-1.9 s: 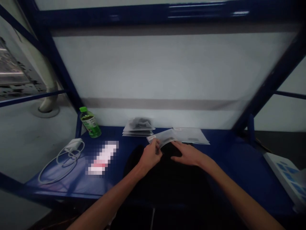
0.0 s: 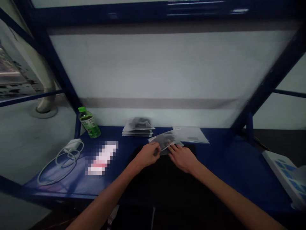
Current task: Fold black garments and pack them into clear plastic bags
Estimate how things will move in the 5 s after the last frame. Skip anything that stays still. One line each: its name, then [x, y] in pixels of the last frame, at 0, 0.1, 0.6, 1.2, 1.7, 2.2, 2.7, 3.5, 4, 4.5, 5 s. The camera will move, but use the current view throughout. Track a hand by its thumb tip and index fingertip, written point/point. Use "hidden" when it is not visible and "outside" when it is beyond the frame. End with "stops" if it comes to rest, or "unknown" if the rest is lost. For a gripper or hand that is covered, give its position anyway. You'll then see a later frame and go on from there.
clear plastic bag: [165, 141] [165, 141] [165, 141] [165, 141] [161, 145] [163, 147] [151, 118] [143, 122] stops
black garment: [165, 142] [166, 142] [165, 142] [165, 142] [161, 145] [164, 149] [153, 118] [144, 121] stops
left hand: [158, 154]/[162, 153] [160, 154]/[161, 153] [156, 152]/[155, 149] [155, 153]/[152, 148] [147, 155]/[145, 150] [162, 159]/[166, 142] [144, 127]/[154, 114] [154, 136]/[152, 123] [160, 173]/[162, 155] [161, 173]/[162, 155] [157, 145]/[157, 141]
right hand: [170, 154]/[167, 146] [170, 155]/[166, 146] [171, 156]/[168, 146] [159, 158]/[158, 157] [182, 150]/[182, 151] [184, 159]/[181, 158] [187, 159]/[181, 154] [182, 160]/[176, 157] [174, 172]/[169, 155] [174, 171]/[169, 155] [172, 165]/[168, 153]

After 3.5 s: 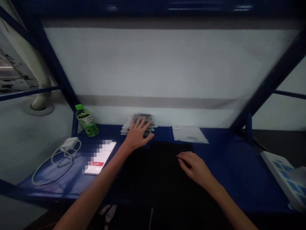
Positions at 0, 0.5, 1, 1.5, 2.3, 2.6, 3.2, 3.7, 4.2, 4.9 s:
black garment: [164, 174] [164, 174] [164, 174] [162, 172] [166, 169] [165, 175] [165, 182] [165, 174] [162, 167] [158, 168]
left hand: [154, 135]/[152, 122] [159, 173]/[161, 155] [160, 174]/[162, 155] [156, 145]/[156, 140] [153, 145]/[155, 144] [152, 157]/[153, 156] [136, 203]/[137, 191] [136, 159]/[135, 162] [133, 159]/[131, 161] [138, 162]/[131, 170]
right hand: [181, 160]/[176, 157] [173, 172]/[168, 155] [173, 171]/[168, 155] [171, 165]/[167, 152] [188, 147]/[183, 145] [188, 158]/[181, 158] [198, 203]/[194, 194] [202, 171]/[198, 168] [193, 164]/[193, 160] [161, 170]/[157, 160]

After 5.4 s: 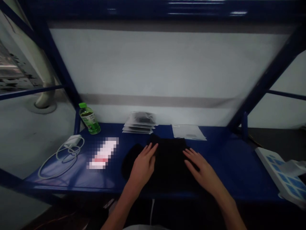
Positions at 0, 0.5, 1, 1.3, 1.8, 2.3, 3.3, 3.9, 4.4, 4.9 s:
black garment: [168, 161] [171, 163] [171, 164] [174, 160] [185, 164] [184, 162] [183, 161] stops
clear plastic bag: [188, 132] [188, 132] [188, 132] [188, 132] [188, 132] [188, 132] [188, 132] [188, 132] [163, 138] [162, 139]
left hand: [153, 156]/[158, 144] [167, 166]/[167, 155] [156, 154]/[152, 156] [163, 147]/[161, 145] [204, 169]/[194, 155] [166, 153]/[166, 145] [170, 140]/[170, 138] [176, 132]/[177, 132] [159, 146]/[158, 148] [156, 152]/[161, 149]
right hand: [186, 163]/[182, 152] [191, 166]/[188, 154] [191, 166]/[188, 154] [203, 166]/[201, 155] [211, 171]/[208, 162] [184, 165]/[180, 150] [180, 169]/[176, 155] [180, 170]/[176, 155] [183, 171]/[177, 155] [184, 170]/[178, 155]

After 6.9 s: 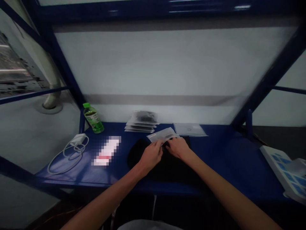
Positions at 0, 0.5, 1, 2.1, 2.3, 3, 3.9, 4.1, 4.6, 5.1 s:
black garment: [168, 149] [168, 148] [167, 144] [166, 141] [166, 141] [166, 139] [167, 140] [167, 140] [167, 139] [163, 144]
clear plastic bag: [163, 135] [164, 136] [164, 136] [165, 137] [165, 137] [165, 138] [166, 139] [167, 139] [167, 139] [162, 142]
left hand: [160, 149]/[164, 145] [159, 150]/[162, 144] [159, 151]/[164, 145] [158, 150]/[161, 143] [159, 150]/[162, 143] [157, 151]/[161, 144] [155, 147]/[154, 144] [155, 148]/[155, 145] [154, 149]/[153, 143] [146, 150]/[146, 144]
right hand: [166, 146]/[166, 141] [173, 156]/[167, 142] [170, 142]/[163, 135] [171, 146]/[168, 140] [172, 149]/[168, 142] [175, 152]/[169, 144] [176, 155]/[171, 146] [175, 153]/[171, 147] [157, 155]/[156, 155] [183, 150]/[185, 153]

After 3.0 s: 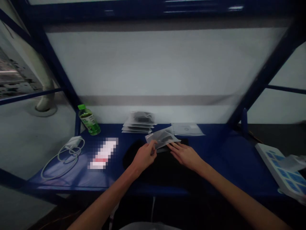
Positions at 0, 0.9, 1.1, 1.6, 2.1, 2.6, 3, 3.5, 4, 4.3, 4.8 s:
black garment: [164, 139] [164, 140] [165, 140] [165, 140] [161, 144] [161, 145] [154, 112] [143, 116] stops
clear plastic bag: [163, 138] [164, 140] [164, 139] [165, 139] [160, 143] [159, 144] [151, 113] [141, 116] stops
left hand: [155, 151]/[159, 144] [153, 148]/[152, 145] [153, 149]/[153, 146] [152, 150]/[151, 144] [144, 151]/[144, 145] [160, 155]/[168, 143] [145, 119]/[155, 109] [149, 123]/[147, 114] [161, 160]/[164, 146] [161, 161]/[164, 147] [162, 155]/[163, 146]
right hand: [173, 152]/[167, 144] [174, 155]/[169, 146] [173, 154]/[169, 147] [155, 156]/[154, 155] [181, 150]/[183, 153] [180, 156]/[178, 156] [182, 157]/[177, 152] [179, 159]/[174, 154] [175, 161]/[171, 146] [172, 164]/[169, 148] [175, 152]/[171, 145]

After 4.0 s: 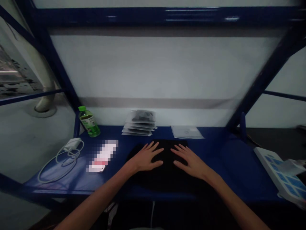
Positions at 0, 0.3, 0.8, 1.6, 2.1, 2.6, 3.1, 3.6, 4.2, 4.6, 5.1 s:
black garment: [163, 169] [163, 169] [163, 169] [166, 166] [167, 169] [166, 169] [165, 159] [159, 158] [163, 159] [173, 161] [169, 161]
left hand: [162, 163]/[164, 149] [162, 164]/[164, 150] [162, 158]/[163, 149] [152, 141]/[154, 140] [151, 160]/[155, 157] [140, 182]/[144, 178] [142, 156]/[141, 158] [130, 155]/[122, 159] [145, 146]/[143, 148] [175, 167]/[172, 162] [152, 154]/[146, 160]
right hand: [176, 164]/[171, 149] [173, 167]/[169, 150] [175, 155]/[172, 148] [190, 145]/[187, 142] [195, 165]/[187, 158] [204, 196]/[197, 188] [192, 161]/[193, 157] [169, 165]/[165, 156] [184, 166]/[180, 154] [189, 171]/[184, 158] [186, 170]/[182, 157]

